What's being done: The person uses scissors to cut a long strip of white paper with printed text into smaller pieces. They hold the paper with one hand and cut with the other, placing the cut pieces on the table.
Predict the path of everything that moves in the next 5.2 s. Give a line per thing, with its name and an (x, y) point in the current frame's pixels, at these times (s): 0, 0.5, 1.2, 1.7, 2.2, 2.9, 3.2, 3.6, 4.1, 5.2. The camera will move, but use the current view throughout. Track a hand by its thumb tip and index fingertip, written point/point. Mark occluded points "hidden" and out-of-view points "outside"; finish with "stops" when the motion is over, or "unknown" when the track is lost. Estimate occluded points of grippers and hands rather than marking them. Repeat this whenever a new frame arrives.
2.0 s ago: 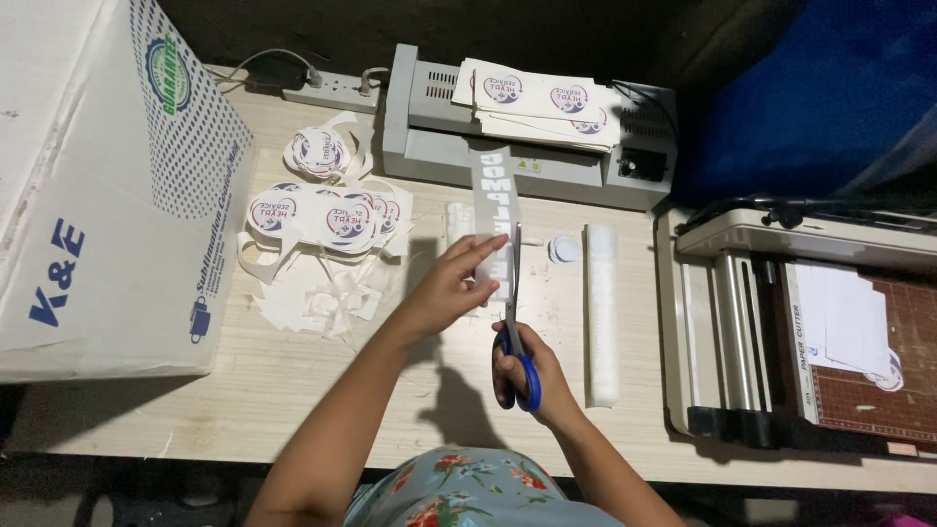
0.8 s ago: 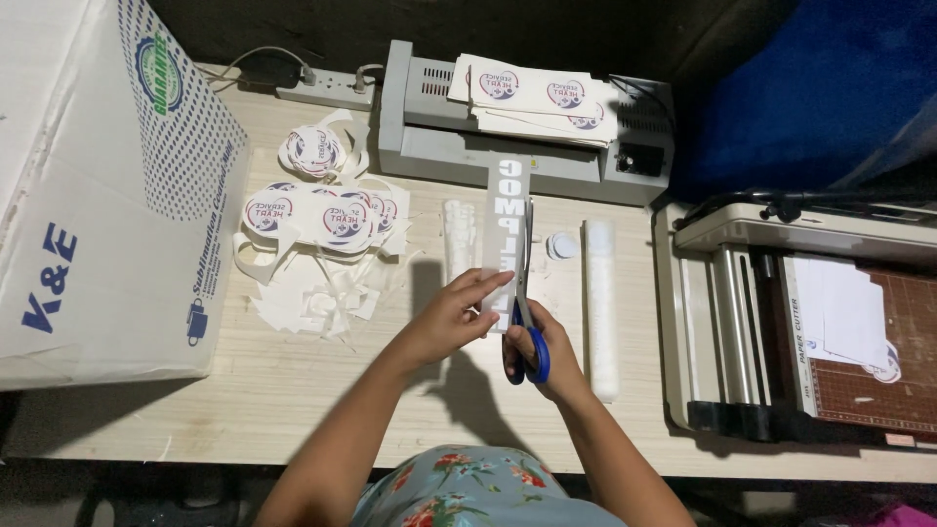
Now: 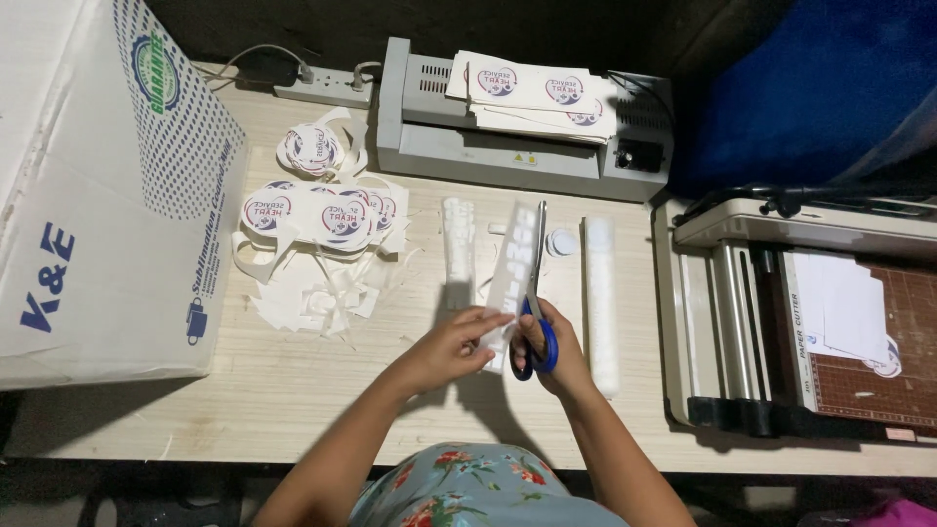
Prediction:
blue-handled scissors: (534, 290) (554, 268) (563, 239) (507, 333) (504, 322) (508, 316) (515, 309) (528, 297) (539, 284) (524, 312)
short translucent strip with white lettering: (511, 284) (464, 362) (516, 241) (470, 158) (478, 167) (495, 189) (501, 194) (512, 227) (523, 241) (511, 219)
left hand: (495, 356)/(512, 314) (462, 341)/(458, 363) (515, 309)/(503, 270) (483, 249)/(477, 194) (491, 259)/(485, 201) (502, 276)/(501, 222) (502, 281)/(503, 223) (507, 308)/(514, 255) (508, 309)/(515, 272) (504, 264)/(515, 230)
right hand: (527, 314)/(513, 305) (534, 313)/(537, 271) (521, 269)/(537, 242) (507, 400)/(490, 331) (496, 372)/(484, 332) (497, 356)/(490, 327) (500, 349)/(495, 321) (513, 331)/(508, 308) (525, 317)/(520, 295) (512, 352)/(501, 312)

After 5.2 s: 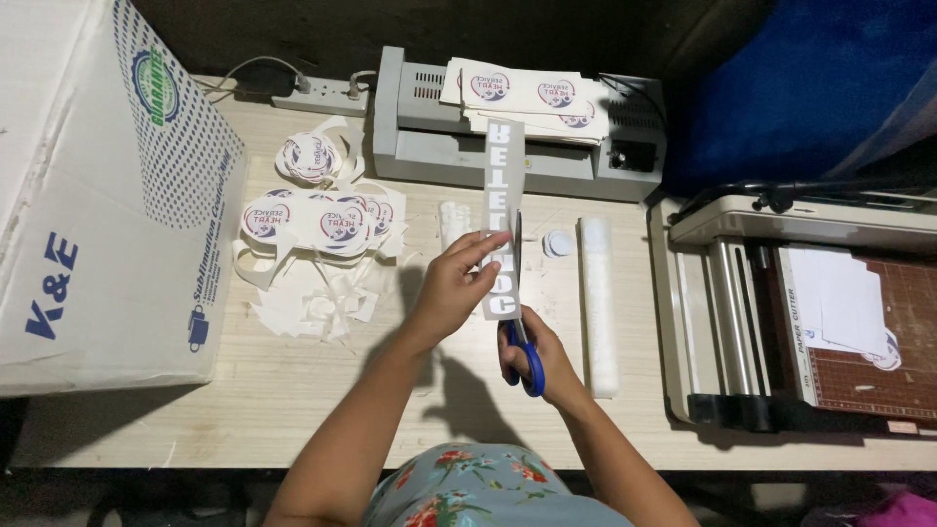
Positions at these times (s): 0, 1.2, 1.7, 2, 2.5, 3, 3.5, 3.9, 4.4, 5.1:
blue-handled scissors: (518, 312) (518, 311) (519, 302) (521, 296) (526, 294) (540, 291) (590, 311) (590, 290) stops
short translucent strip with white lettering: (504, 221) (504, 229) (503, 241) (504, 256) (503, 292) (517, 326) (557, 333) (559, 310) stops
bunch of thin paper trimmings: hidden hidden hidden hidden hidden (526, 266) (526, 266) (551, 258) (560, 238) (394, 259)
left hand: (497, 265)/(508, 231) (499, 273)/(511, 240) (497, 285)/(510, 254) (495, 301)/(512, 272) (494, 332)/(511, 306) (496, 357)/(516, 340) (525, 301)/(513, 266) (512, 309)/(511, 287) (517, 293)/(521, 290) (394, 313)/(383, 300)
right hand: (506, 351)/(496, 313) (499, 347)/(495, 318) (499, 338)/(496, 309) (508, 331)/(501, 306) (518, 322)/(505, 309) (520, 317)/(521, 299) (563, 323)/(583, 307) (567, 300)/(591, 287) stops

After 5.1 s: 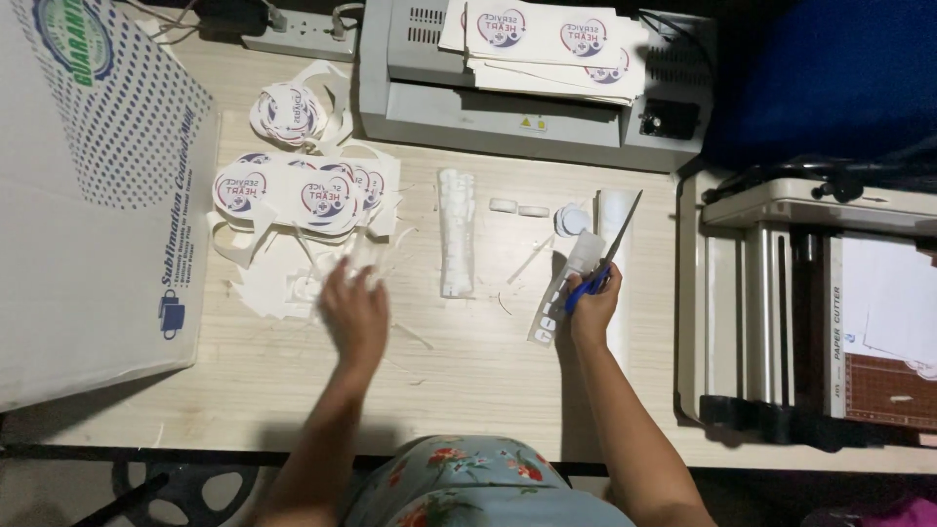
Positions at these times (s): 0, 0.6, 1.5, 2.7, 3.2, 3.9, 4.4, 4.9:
blue-handled scissors: (605, 263) (606, 262) (584, 256) (602, 250) (606, 234) (593, 216) (480, 290) (574, 289)
short translucent strip with white lettering: (565, 287) (575, 277) (559, 281) (558, 279) (574, 269) (566, 238) (450, 322) (427, 257)
left hand: (381, 284)/(368, 269) (497, 314)/(513, 295) (363, 333)/(366, 322) (419, 390)/(410, 352) (541, 293)/(545, 258) (518, 347)/(513, 305) (444, 264)/(470, 282) (438, 234)/(430, 218)
right hand: (572, 274)/(600, 260) (574, 274)/(601, 260) (561, 269)/(589, 253) (570, 262)/(594, 250) (577, 253)/(597, 238) (572, 230)/(586, 214) (489, 308)/(488, 272) (570, 328)/(582, 292)

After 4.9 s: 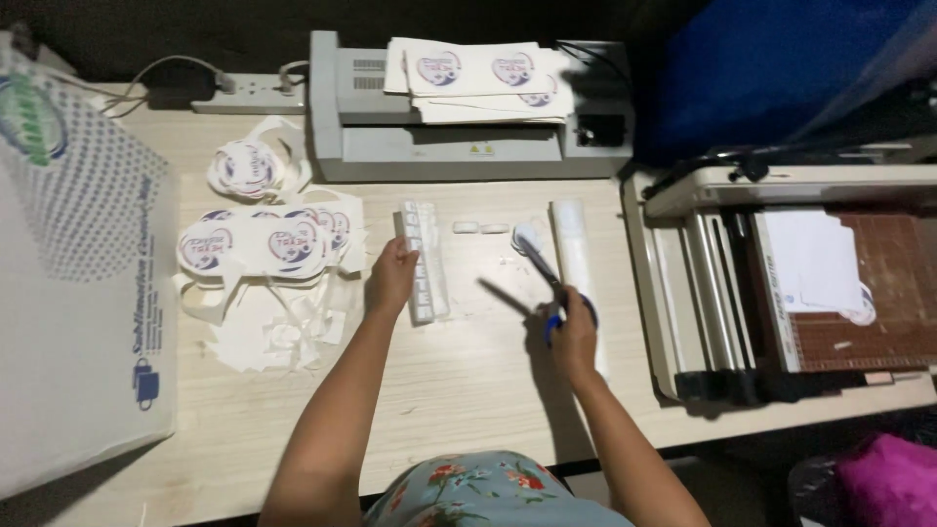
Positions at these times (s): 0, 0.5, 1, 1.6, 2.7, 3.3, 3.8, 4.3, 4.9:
blue-handled scissors: (553, 283) (585, 291) (614, 297) (572, 297) (540, 260) (476, 337) (474, 335) (476, 329) (464, 354)
long translucent strip with white lettering and year: (575, 278) (576, 278) (587, 293) (524, 357) (341, 303) (319, 320) (322, 324) (323, 327) (285, 303)
left hand: (418, 252)/(408, 239) (428, 269)/(411, 251) (493, 304)/(482, 289) (523, 307)/(538, 284) (444, 278)/(446, 278) (440, 277)/(446, 267) (443, 277)/(451, 271) (451, 282)/(457, 277) (428, 272)/(428, 262)
right hand: (556, 320)/(561, 284) (587, 321)/(598, 292) (584, 312)/(610, 304) (537, 330)/(553, 299) (507, 305)/(522, 254) (482, 419)/(455, 326) (473, 410)/(457, 338) (475, 402)/(458, 336) (492, 417)/(448, 359)

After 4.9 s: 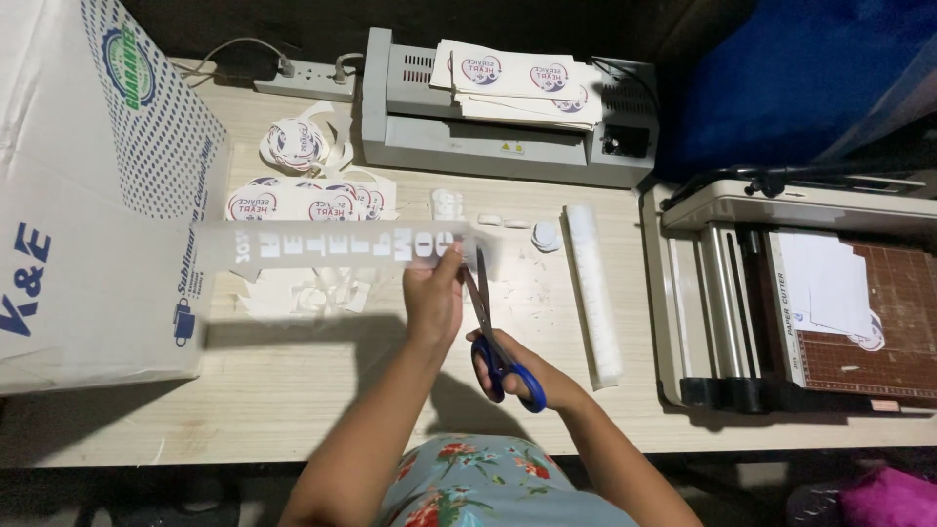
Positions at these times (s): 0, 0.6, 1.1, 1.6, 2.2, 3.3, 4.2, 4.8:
blue-handled scissors: (486, 325) (551, 257) (573, 251) (542, 236) (554, 248) (526, 304) (531, 302) (542, 300)
long translucent strip with white lettering and year: (337, 244) (366, 264) (400, 292) (408, 302) stops
small translucent square with white circle: (483, 258) (499, 267) (521, 265) (500, 270) (495, 248) (510, 251) stops
left hand: (458, 248)/(458, 240) (473, 264)/(469, 254) (477, 280)/(476, 285) (489, 279)/(497, 275) (500, 258)/(502, 252) (514, 258)/(520, 253) (521, 259)/(530, 259) (520, 256)/(528, 245)
right hand: (511, 380)/(468, 333) (510, 286)/(527, 254) (533, 270)/(553, 245) (516, 271)/(526, 241) (525, 305)/(535, 242) (531, 389)/(493, 307) (540, 385)/(500, 308) (540, 380)/(515, 303)

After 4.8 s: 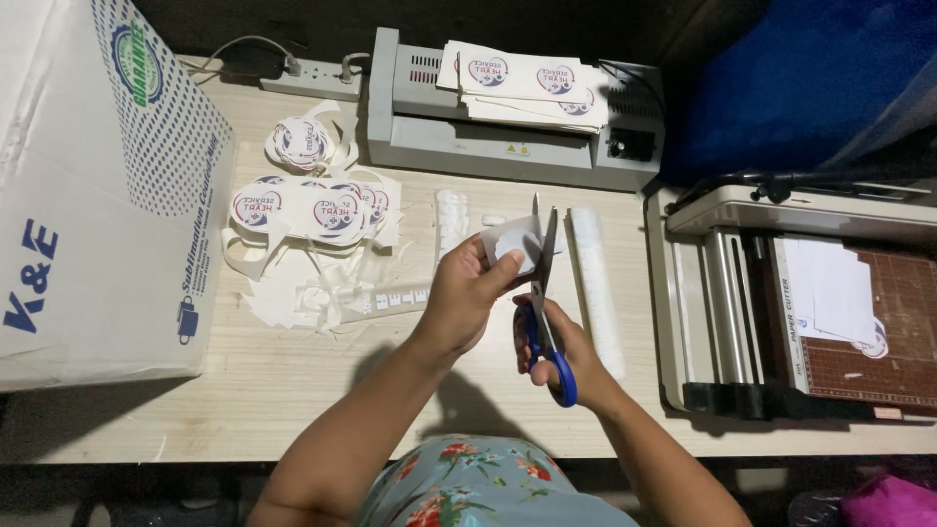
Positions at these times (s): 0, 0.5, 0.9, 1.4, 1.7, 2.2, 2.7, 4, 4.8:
blue-handled scissors: (539, 297) (544, 299) (548, 299) (556, 304) (560, 305) (568, 305) (561, 308) (529, 317) (544, 299)
small translucent square with white circle: (514, 246) (517, 252) (520, 250) (526, 257) (528, 257) (531, 259) (532, 263) (504, 261) (513, 244)
left hand: (518, 254)/(526, 243) (522, 263)/(529, 252) (531, 260)/(535, 253) (538, 263)/(543, 269) (541, 268)/(542, 273) (544, 270)/(542, 276) (547, 272)/(553, 275) (515, 271)/(517, 283) (517, 258)/(517, 272)
right hand: (536, 377)/(513, 300) (548, 383)/(520, 299) (553, 384)/(520, 299) (569, 396)/(526, 305) (576, 403)/(531, 303) (589, 400)/(540, 306) (583, 398)/(527, 314) (534, 395)/(505, 323) (553, 377)/(524, 302)

